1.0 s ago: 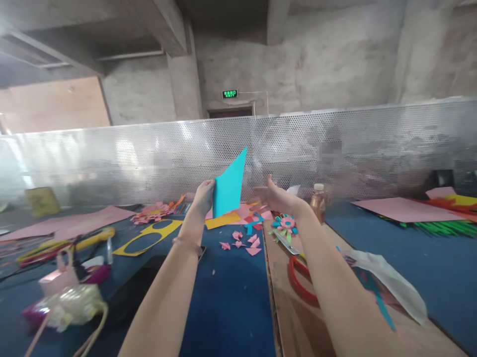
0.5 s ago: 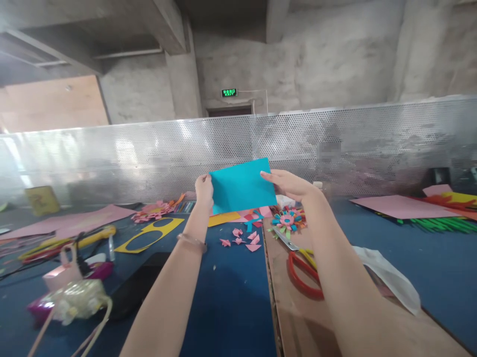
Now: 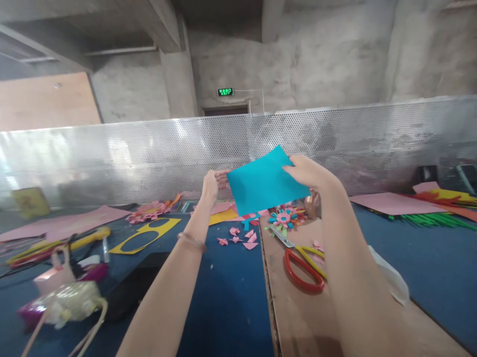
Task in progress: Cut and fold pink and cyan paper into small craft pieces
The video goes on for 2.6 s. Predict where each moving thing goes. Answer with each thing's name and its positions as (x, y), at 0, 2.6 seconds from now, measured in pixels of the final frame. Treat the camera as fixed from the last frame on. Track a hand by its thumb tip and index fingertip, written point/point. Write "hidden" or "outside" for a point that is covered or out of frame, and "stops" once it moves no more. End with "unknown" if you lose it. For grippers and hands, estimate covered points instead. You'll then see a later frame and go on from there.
cyan paper sheet: (267, 182) (273, 173)
small yellow paper sheet: (223, 216) (215, 208)
left hand: (216, 170)/(232, 172) (207, 215)/(203, 214)
right hand: (283, 167)/(289, 172) (282, 159)/(282, 141)

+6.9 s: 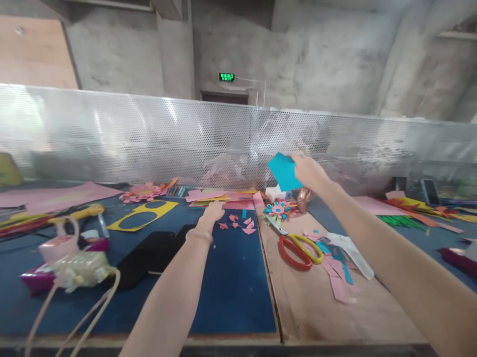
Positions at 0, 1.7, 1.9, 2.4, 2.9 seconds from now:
small pink paper piece: (259, 201) (258, 198) (258, 197) (243, 210) (258, 243)

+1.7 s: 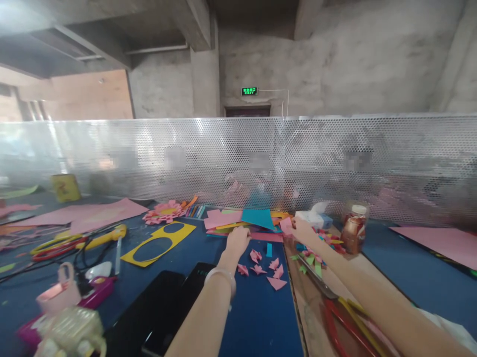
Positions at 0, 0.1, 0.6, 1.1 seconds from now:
small pink paper piece: (286, 226) (286, 225) (268, 252) (294, 321)
right hand: (288, 223)/(290, 223) (285, 222)/(288, 220) (281, 256)/(276, 254) (325, 329)/(311, 316)

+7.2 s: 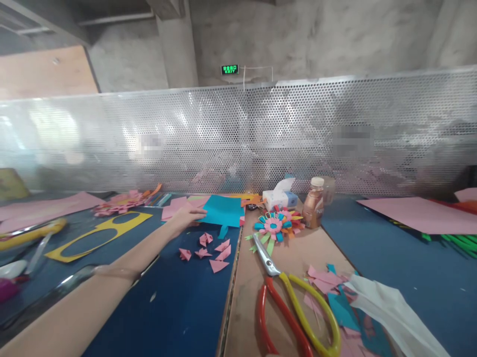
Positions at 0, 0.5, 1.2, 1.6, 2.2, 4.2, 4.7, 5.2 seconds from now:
cyan paper sheet: (222, 210) (222, 210) (222, 210) (207, 191) (208, 204) (215, 210) (215, 211) (213, 204)
scissors with red and yellow handles: (279, 284) (279, 284) (281, 275) (280, 275) (278, 274) hidden (268, 277) (268, 277)
left hand: (207, 216)/(208, 213) (206, 215)/(207, 212) (205, 217)/(207, 212) (192, 203)/(194, 193) (191, 204)/(194, 205) (204, 213)/(206, 212) (201, 219)/(206, 212) (204, 208)/(201, 211)

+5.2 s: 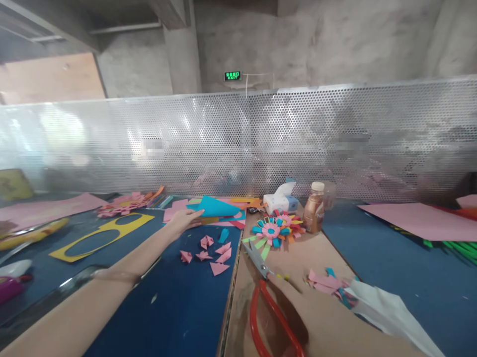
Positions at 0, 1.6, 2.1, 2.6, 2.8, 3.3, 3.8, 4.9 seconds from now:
cyan paper sheet: (215, 207) (263, 269) (256, 275) (256, 308) (256, 317) (258, 320) stops
scissors with red and yellow handles: (268, 281) (253, 261) stops
left hand: (206, 211)/(202, 214) (236, 278)/(240, 274) (230, 276)/(231, 248) (233, 289)/(233, 259) (234, 301)/(239, 265) (234, 288)/(238, 271) (233, 289)/(236, 271) (234, 284)/(237, 272)

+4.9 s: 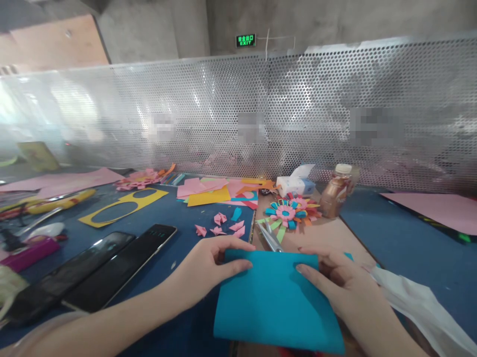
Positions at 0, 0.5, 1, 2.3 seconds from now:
cyan paper sheet: (275, 298) (275, 299) (274, 300) (187, 319)
left hand: (253, 261)/(255, 250) (252, 262)/(254, 252) (251, 260)/(253, 252) (187, 287)/(192, 286)
right hand: (298, 262)/(298, 253) (298, 262)/(299, 254) (299, 262)/(300, 254) (202, 303)/(200, 299)

